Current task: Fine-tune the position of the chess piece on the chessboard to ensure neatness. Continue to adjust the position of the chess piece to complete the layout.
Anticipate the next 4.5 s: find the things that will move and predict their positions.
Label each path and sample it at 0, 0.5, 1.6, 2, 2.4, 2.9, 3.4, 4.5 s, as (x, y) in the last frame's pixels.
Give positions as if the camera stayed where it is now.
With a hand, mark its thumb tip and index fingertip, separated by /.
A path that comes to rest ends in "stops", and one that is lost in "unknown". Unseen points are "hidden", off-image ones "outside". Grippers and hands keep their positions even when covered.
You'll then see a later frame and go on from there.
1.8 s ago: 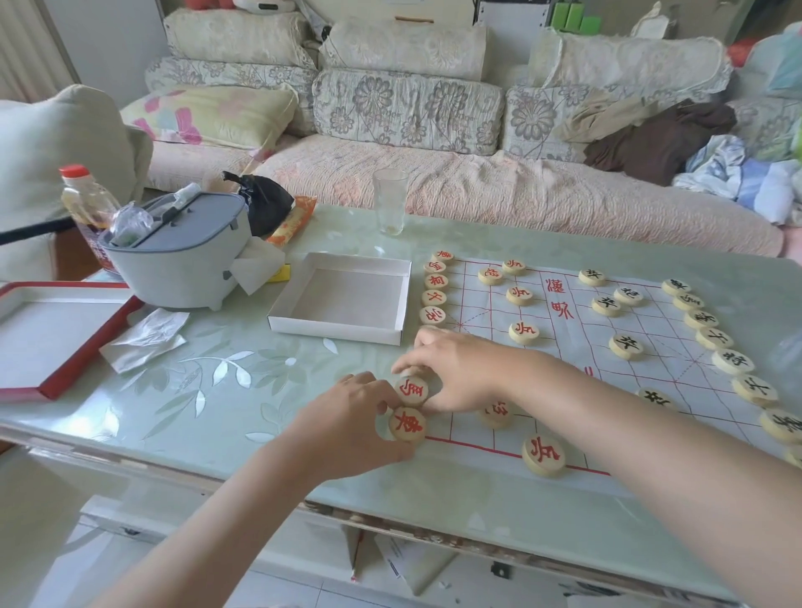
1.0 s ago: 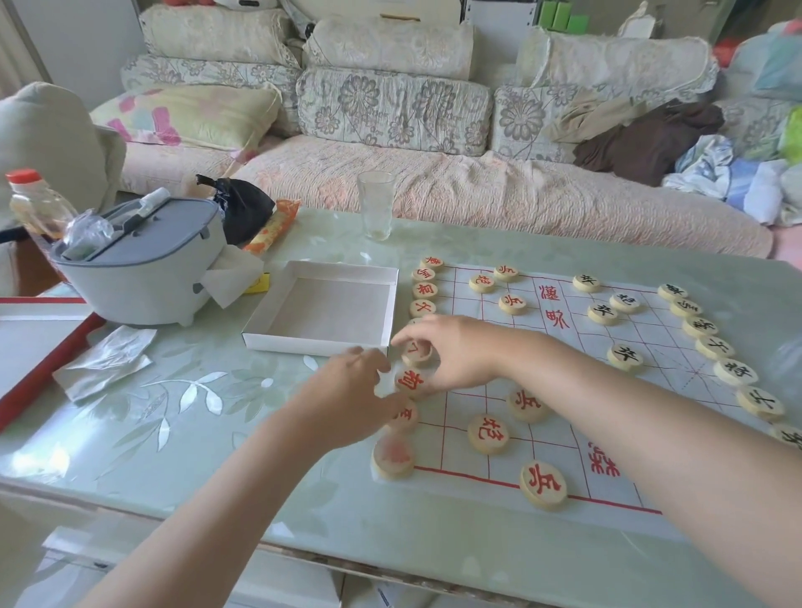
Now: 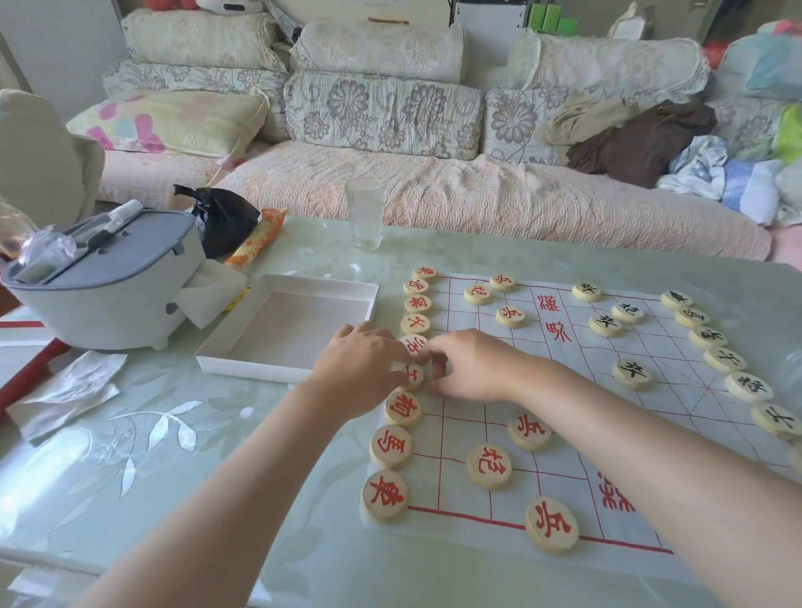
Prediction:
left hand: (415, 369)/(417, 353) (408, 341)/(412, 324) (403, 340)/(404, 318) (410, 350)/(404, 339) (409, 360)/(406, 352) (411, 305)/(416, 308) (413, 315)/(414, 308) (402, 291)/(417, 291)
right hand: (423, 385)/(415, 362) (418, 353)/(425, 337) (418, 353)/(420, 346) (420, 370)/(426, 356) (413, 383)/(418, 365) (423, 329)/(411, 311) (427, 328)/(418, 319) (419, 307)/(418, 297)

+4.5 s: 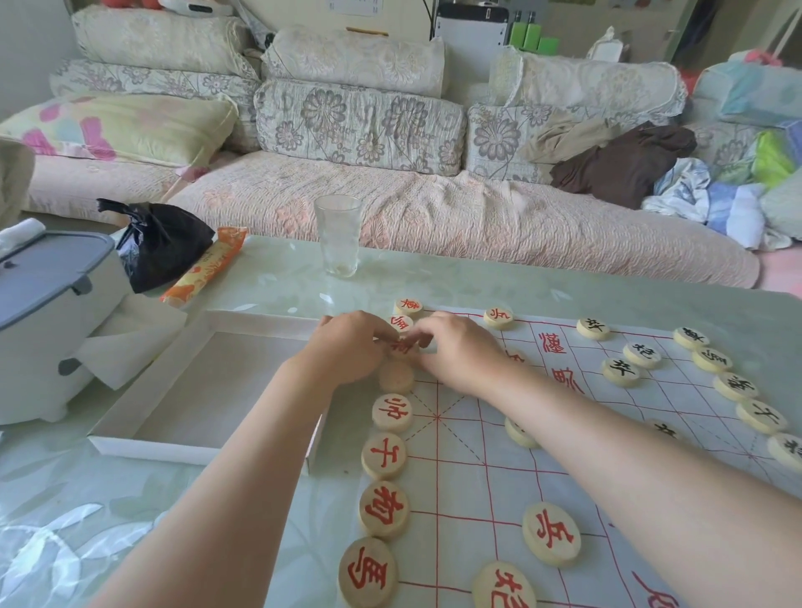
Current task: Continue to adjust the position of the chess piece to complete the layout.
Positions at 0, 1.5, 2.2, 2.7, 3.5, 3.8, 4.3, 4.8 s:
left hand: (381, 334)/(400, 333) (387, 312)/(392, 295) (396, 319)/(392, 306) (401, 321)/(392, 311) (388, 301)/(394, 296) (394, 302)/(392, 288) (590, 360)/(588, 351) outside
right hand: (402, 354)/(401, 340) (410, 313)/(409, 316) (414, 308)/(404, 306) (424, 313)/(404, 308) (411, 300)/(411, 302) (416, 301)/(409, 291) (616, 353)/(593, 345) outside

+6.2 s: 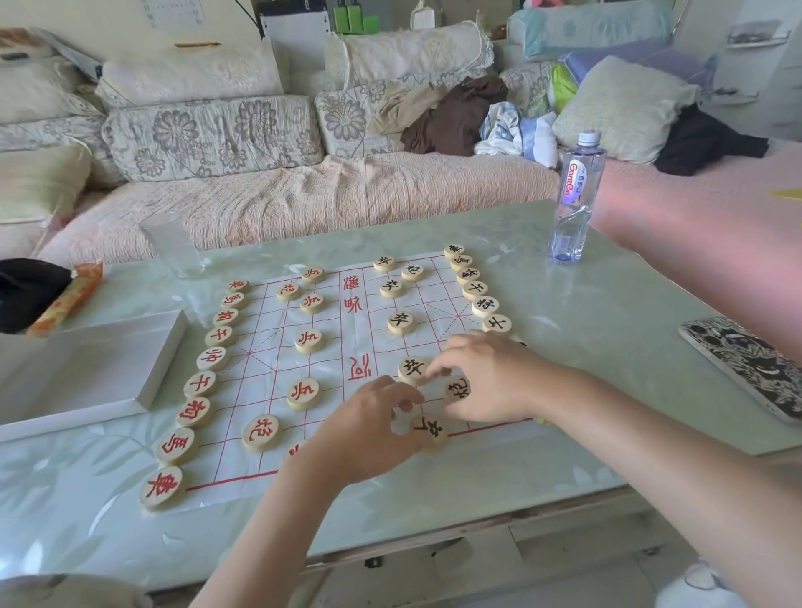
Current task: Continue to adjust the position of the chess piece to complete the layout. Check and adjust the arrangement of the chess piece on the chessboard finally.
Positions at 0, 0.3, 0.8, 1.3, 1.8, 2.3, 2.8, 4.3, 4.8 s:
left hand: (433, 430)/(428, 398) (430, 452)/(420, 413) (420, 441)/(411, 398) (409, 436)/(405, 412) (433, 446)/(424, 406) (433, 453)/(424, 408) (404, 377)/(404, 339) (378, 328)/(382, 297) (393, 329)/(388, 301)
right hand: (442, 403)/(420, 371) (439, 431)/(413, 412) (438, 425)/(399, 379) (447, 422)/(393, 366) (449, 388)/(438, 342) (449, 404)/(437, 372) (408, 378)/(416, 349) (418, 322)/(402, 312) (400, 327)/(398, 310)

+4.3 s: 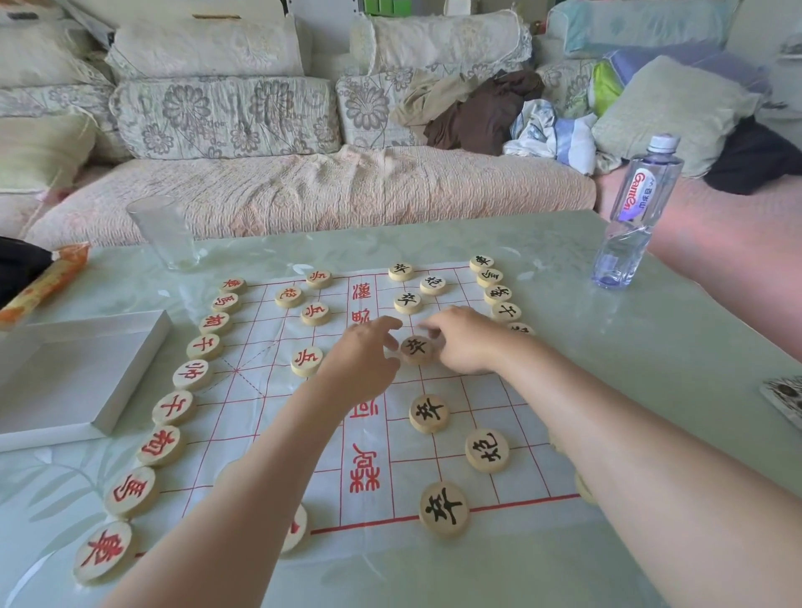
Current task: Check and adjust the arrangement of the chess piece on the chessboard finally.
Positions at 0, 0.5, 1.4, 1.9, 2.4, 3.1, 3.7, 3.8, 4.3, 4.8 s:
left hand: (391, 354)/(398, 317) (409, 357)/(405, 322) (380, 308)/(390, 281) (378, 310)/(389, 285) (410, 309)/(402, 288) (392, 268)/(400, 246) (410, 268)/(397, 252) stops
right hand: (439, 351)/(421, 335) (418, 356)/(416, 333) (421, 308)/(428, 310) (417, 310)/(413, 303) (401, 313)/(413, 310) (438, 287)/(426, 258) (426, 286)/(424, 256) (421, 288)/(427, 261) (425, 284)/(424, 258) (424, 287)/(429, 266)

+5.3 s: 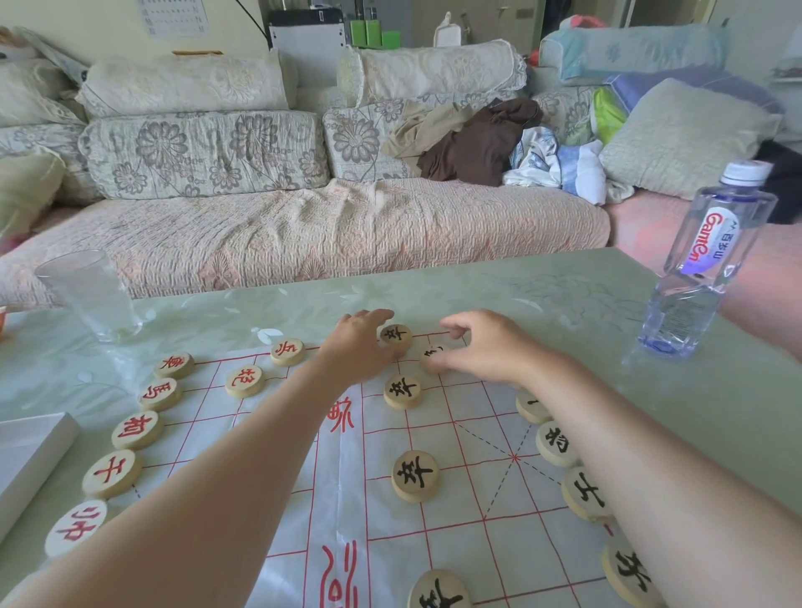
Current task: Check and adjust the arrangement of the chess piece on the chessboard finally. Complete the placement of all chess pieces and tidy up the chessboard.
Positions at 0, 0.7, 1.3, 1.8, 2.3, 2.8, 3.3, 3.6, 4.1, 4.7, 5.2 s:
black horse chess piece: (509, 344) (509, 344) (509, 344) (509, 343) (519, 342) (536, 332) (512, 340) (506, 343) stops
left hand: (408, 339)/(391, 309) (485, 323)/(489, 298) (500, 326)/(487, 306) (483, 324)/(495, 321) (495, 335)/(521, 336) (467, 334)/(491, 317) (491, 339)/(498, 331) (499, 352)/(506, 344) (481, 330)/(489, 313) (535, 379)/(516, 366) (530, 395)/(523, 388)
right hand: (430, 355)/(438, 322) (486, 319)/(499, 321) (502, 319)/(499, 303) (505, 346)/(528, 339) (522, 337)/(539, 333) (522, 344)/(526, 321) (512, 348)/(492, 318) (513, 340)/(511, 330) (511, 334)/(503, 336) (533, 368)/(534, 365) (544, 375)/(569, 387)

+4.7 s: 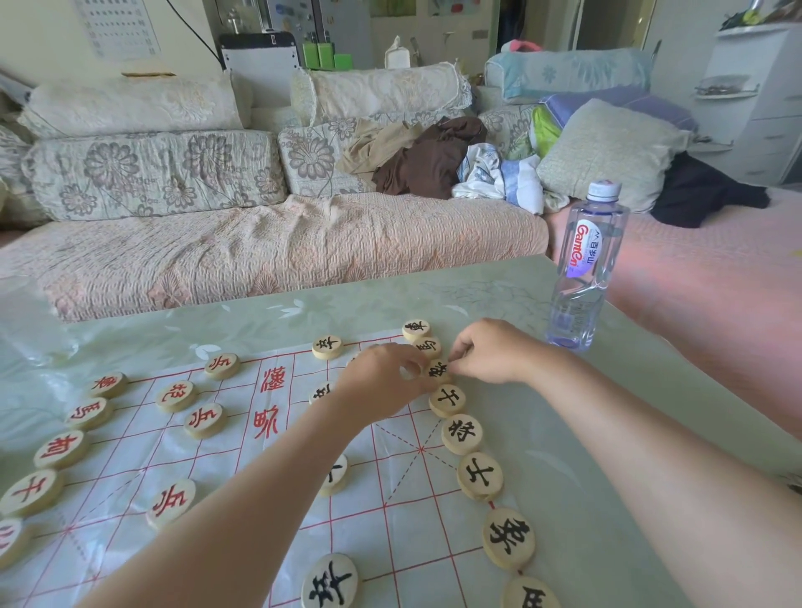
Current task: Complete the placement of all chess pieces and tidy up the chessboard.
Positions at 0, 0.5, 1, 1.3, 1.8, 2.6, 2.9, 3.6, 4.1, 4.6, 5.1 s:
black advisor chess piece: (446, 399) (446, 399) (463, 394) (463, 390) (456, 399) (452, 401) (450, 401) (454, 412) stops
black advisor chess piece: (480, 475) (480, 475) (480, 475) (480, 475) (480, 475) (480, 475) (480, 475) (480, 471) (475, 479) (466, 483) (481, 480)
left hand: (443, 378)/(430, 367) (436, 392)/(432, 386) (436, 392)/(453, 394) (435, 399)/(452, 398) (439, 411)/(449, 391) (445, 408)/(440, 396) (442, 405)/(443, 390) (443, 475)/(454, 465) (448, 487)/(458, 468) (463, 514)/(450, 473) (499, 512)/(476, 467)
right hand: (446, 368)/(447, 365) (450, 374)/(474, 383) (453, 398)/(494, 398) (468, 395)/(459, 372) (468, 389)/(447, 375) (453, 390)/(449, 391) (451, 391)/(450, 395) (464, 498)/(504, 467) (479, 516)/(497, 488) (488, 501)/(474, 483) (496, 494)/(490, 470)

